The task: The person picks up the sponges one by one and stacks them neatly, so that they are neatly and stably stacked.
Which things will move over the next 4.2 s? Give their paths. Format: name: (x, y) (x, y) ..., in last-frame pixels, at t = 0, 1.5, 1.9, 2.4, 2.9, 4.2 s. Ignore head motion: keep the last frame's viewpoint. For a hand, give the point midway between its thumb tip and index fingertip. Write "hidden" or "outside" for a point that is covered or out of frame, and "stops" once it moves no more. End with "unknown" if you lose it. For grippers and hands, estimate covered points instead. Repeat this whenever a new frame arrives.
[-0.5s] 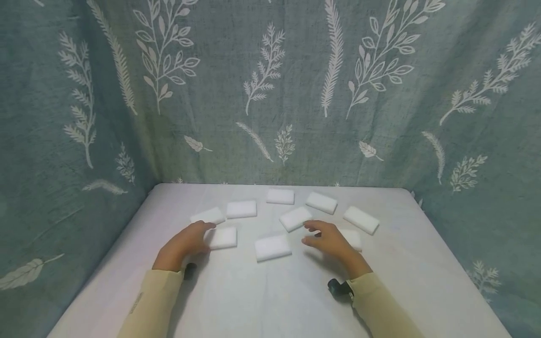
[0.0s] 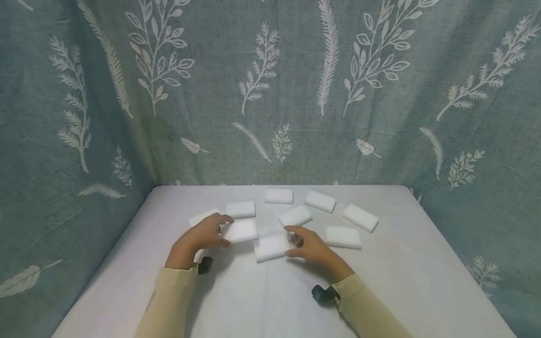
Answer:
white rectangular sponge: (241, 231) (262, 233) (267, 237) (270, 240) stops
left hand: (224, 233) (248, 232) (251, 237) (253, 238) stops

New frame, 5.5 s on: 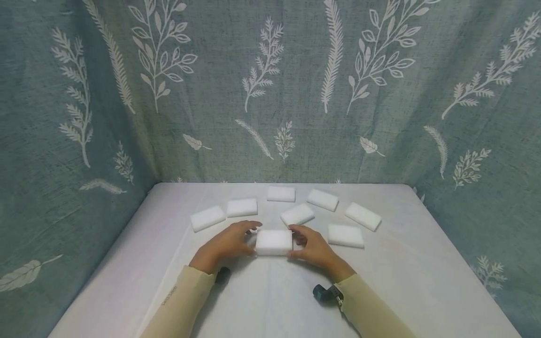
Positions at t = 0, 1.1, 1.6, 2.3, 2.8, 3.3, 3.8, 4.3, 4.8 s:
white rectangular sponge: (208, 219) (208, 219) (208, 218) (209, 214) (216, 209) (230, 214) (242, 219) (249, 220) (260, 222)
left hand: (252, 238) (194, 219) (193, 221) (196, 215) (203, 213) (216, 216) (227, 220) (235, 221) (245, 224)

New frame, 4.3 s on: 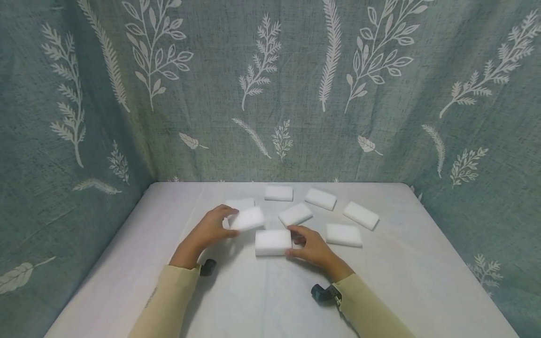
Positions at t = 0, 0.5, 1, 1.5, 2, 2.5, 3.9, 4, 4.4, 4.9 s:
white rectangular sponge: (247, 220) (258, 222) (263, 225) (270, 229) (273, 233) stops
left hand: (233, 222) (243, 224) (248, 227) (253, 230) (257, 234) (258, 237) (257, 236) (255, 234) (238, 216) (229, 207)

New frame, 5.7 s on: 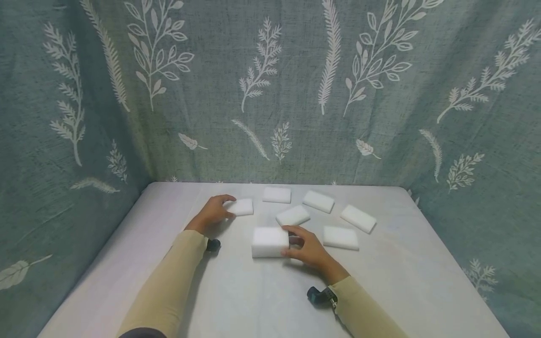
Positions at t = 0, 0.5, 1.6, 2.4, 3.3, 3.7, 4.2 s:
white rectangular sponge: (239, 207) (239, 206) (256, 216) (263, 222) (271, 230) stops
left hand: (229, 207) (228, 207) (245, 217) (252, 224) (260, 232) stops

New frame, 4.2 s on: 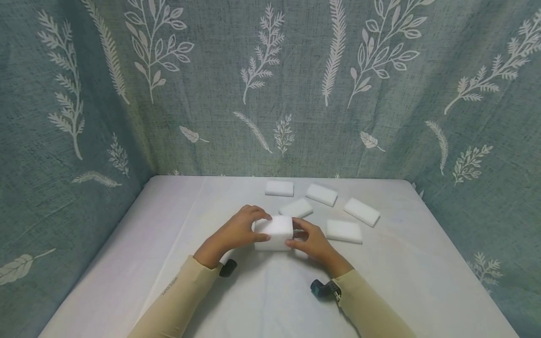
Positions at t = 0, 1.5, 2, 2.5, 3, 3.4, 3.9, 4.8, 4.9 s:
left hand: (264, 229) (263, 229) (256, 225) stops
right hand: (280, 230) (281, 227) (281, 229) (282, 228) (284, 223) (290, 209) (292, 210) stops

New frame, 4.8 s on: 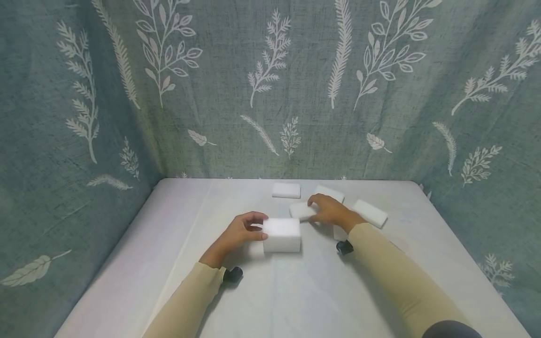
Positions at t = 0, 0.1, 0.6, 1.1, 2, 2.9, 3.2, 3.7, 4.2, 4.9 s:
white rectangular sponge: (303, 210) (304, 210) (305, 203) (300, 207) (288, 220) (282, 223) stops
right hand: (301, 211) (302, 212) (302, 205) (297, 209) (285, 222) (278, 226) (278, 227) stops

